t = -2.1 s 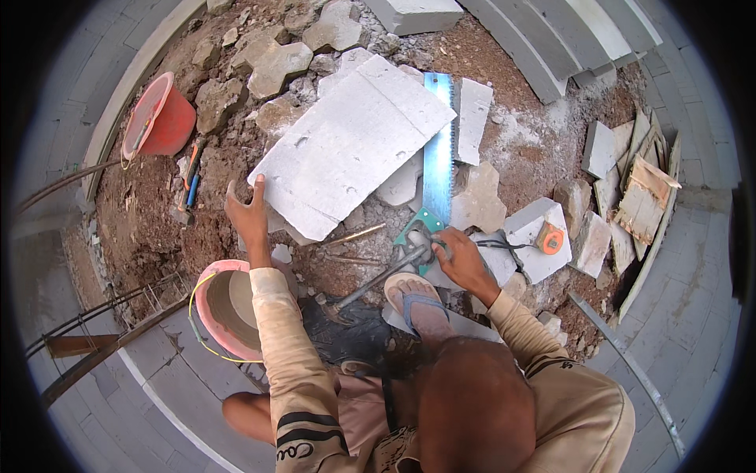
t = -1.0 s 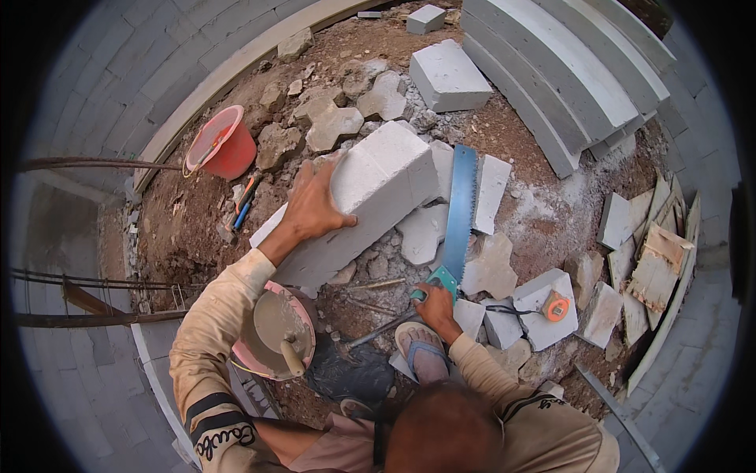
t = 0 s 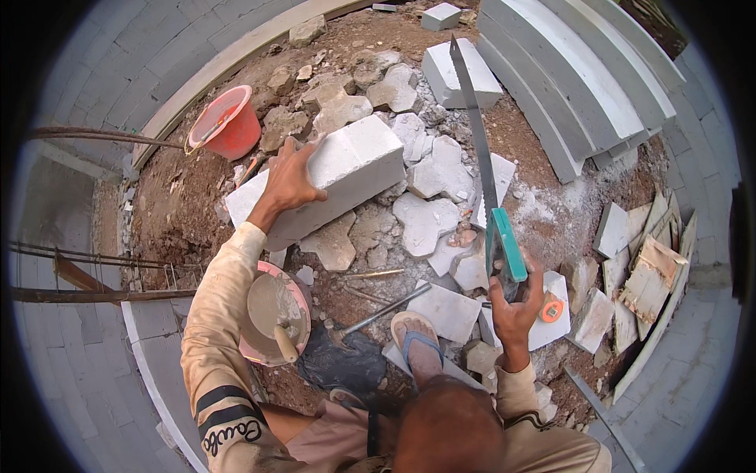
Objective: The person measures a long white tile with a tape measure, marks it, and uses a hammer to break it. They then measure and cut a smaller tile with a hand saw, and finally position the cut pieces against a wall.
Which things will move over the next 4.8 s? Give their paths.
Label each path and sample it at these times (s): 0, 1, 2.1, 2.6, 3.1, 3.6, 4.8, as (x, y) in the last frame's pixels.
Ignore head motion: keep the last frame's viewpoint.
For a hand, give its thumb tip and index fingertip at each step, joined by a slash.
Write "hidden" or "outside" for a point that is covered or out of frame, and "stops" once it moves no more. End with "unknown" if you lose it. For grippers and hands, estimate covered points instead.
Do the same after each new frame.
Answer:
large white concrete block: (321, 181) (353, 164) stops
hand saw with teal handle: (487, 177) (432, 193) (453, 240) (453, 233) (450, 233) (448, 233) (410, 150)
left hand: (323, 198)/(317, 140) (399, 140)/(373, 113) (397, 158)/(374, 116) (398, 155)/(377, 113) (395, 155)/(374, 112) stops
right hand: (494, 279)/(518, 248) (465, 287)/(479, 250) (496, 341)/(492, 306) (507, 349)/(501, 304) (505, 341)/(498, 304) (504, 344)/(493, 304) (448, 212)/(445, 208)

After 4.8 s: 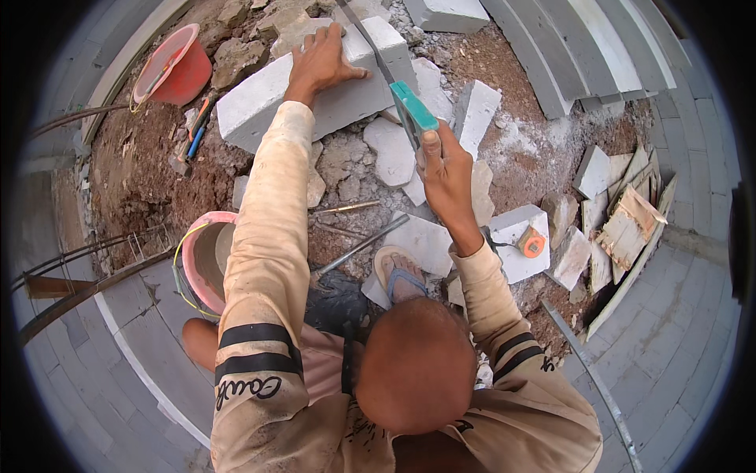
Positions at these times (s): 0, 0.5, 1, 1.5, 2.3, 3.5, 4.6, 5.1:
hand saw with teal handle: (387, 73) (386, 70) (389, 77) (383, 68) (434, 157) (392, 87) (402, 108) (396, 96)
right hand: (437, 145)/(429, 137) (435, 132)/(424, 125) (444, 133)/(427, 124) (431, 119)/(423, 120) (508, 264)/(480, 241) (422, 118)/(420, 122) (437, 156)/(436, 145) (420, 124)/(422, 125)

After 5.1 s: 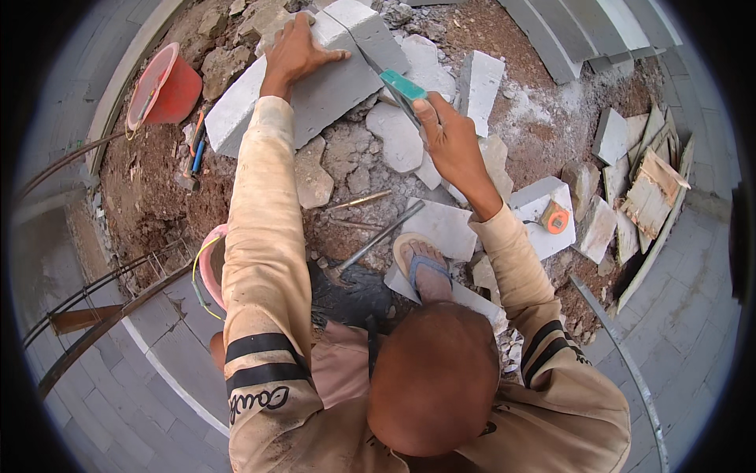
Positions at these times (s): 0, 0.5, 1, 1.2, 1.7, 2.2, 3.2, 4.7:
hand saw with teal handle: (387, 80) (386, 80) (384, 78) (442, 158) (446, 164) (442, 157) (448, 157) (426, 123)
left hand: (347, 55)/(308, 20) (347, 54)/(311, 19) (349, 56)/(316, 19) (340, 52)/(307, 22) (338, 53)/(304, 24) (344, 54)/(310, 19) (332, 46)/(303, 19) (342, 63)/(316, 11)
right hand: (418, 107)/(422, 107) (420, 104)/(421, 105) (412, 99)/(413, 102) (521, 256)/(495, 231) (511, 257)/(491, 231) (512, 249)/(489, 226) (520, 239)/(496, 218) (470, 160)/(459, 149)

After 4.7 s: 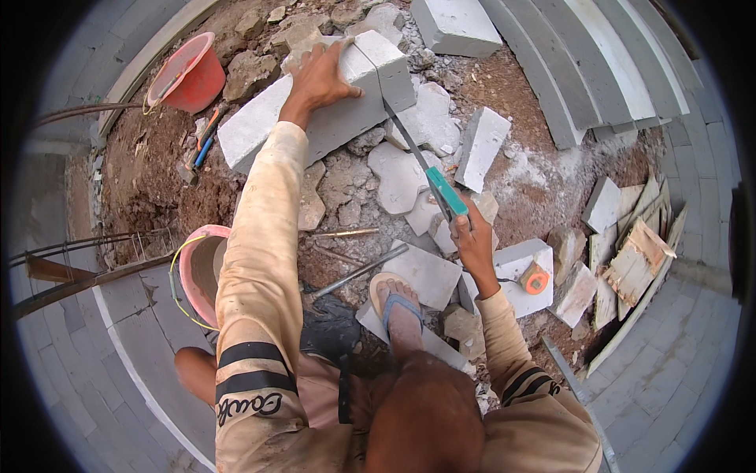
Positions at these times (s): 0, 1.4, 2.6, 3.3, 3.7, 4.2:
hand saw with teal handle: (425, 169) (419, 181) (430, 216) (416, 172) (438, 161) (537, 151)
left hand: (359, 96)/(347, 40) (362, 93)/(365, 43) (359, 104)/(362, 53) (367, 112)/(368, 57) (366, 112)/(362, 45) (367, 111)/(364, 53)
right hand: (460, 212)/(452, 200) (454, 228)/(446, 221) (461, 289)/(458, 262) (443, 217)/(442, 200) (491, 256)/(476, 226) (561, 277)/(550, 226)

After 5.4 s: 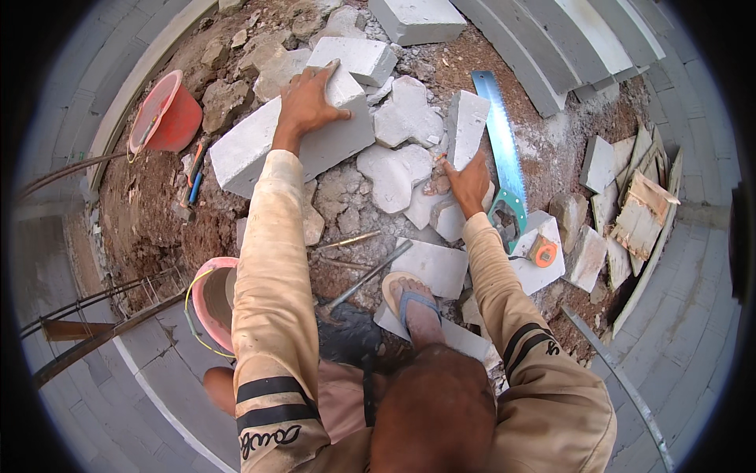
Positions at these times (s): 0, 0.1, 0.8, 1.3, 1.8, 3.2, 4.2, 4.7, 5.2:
small rough white block slab: (467, 128) (467, 126) (417, 21) (407, 23) (397, 61) (460, 129) stops
left hand: (347, 116)/(335, 63) (348, 117)/(336, 63) (350, 115)/(327, 64) (352, 114)/(329, 64) (353, 115)/(328, 67) (350, 115)/(329, 66) (362, 110)/(335, 69) (423, 214)/(405, 189) (425, 244)/(420, 216)
right hand: (449, 165)/(479, 153) (451, 159)/(478, 150) (461, 42)/(447, 31) (469, 35)/(457, 24) (427, 62)/(429, 65) (473, 157)/(490, 149) (409, 261)/(410, 247) (423, 219)/(425, 214) (418, 229)/(417, 221)

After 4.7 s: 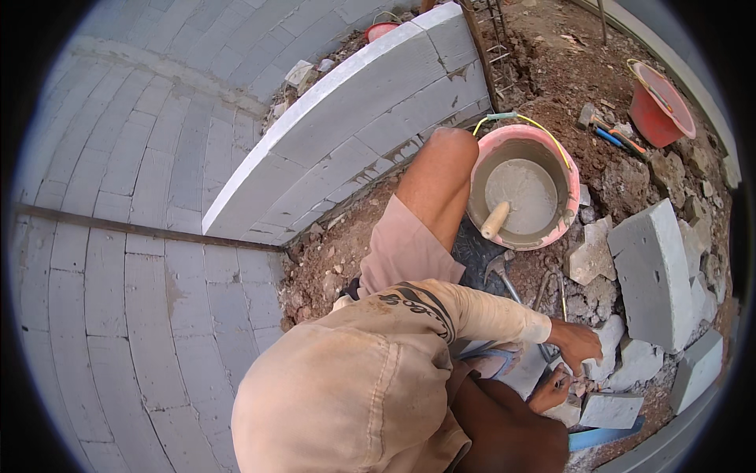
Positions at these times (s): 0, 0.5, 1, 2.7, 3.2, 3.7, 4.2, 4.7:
metal-handled claw hammer: (510, 289) (510, 289) (510, 289) (510, 289) (510, 289) (510, 289) (510, 289) (515, 304)
left hand: (574, 378)/(593, 362) (574, 394)/(591, 389) outside unknown
right hand: (558, 369)/(560, 368) (556, 367)/(559, 363) (549, 361)/(552, 360) (540, 353)/(541, 362) (543, 350)/(543, 359) (543, 338)/(544, 342) (554, 340)/(559, 339) (523, 307)/(524, 297)

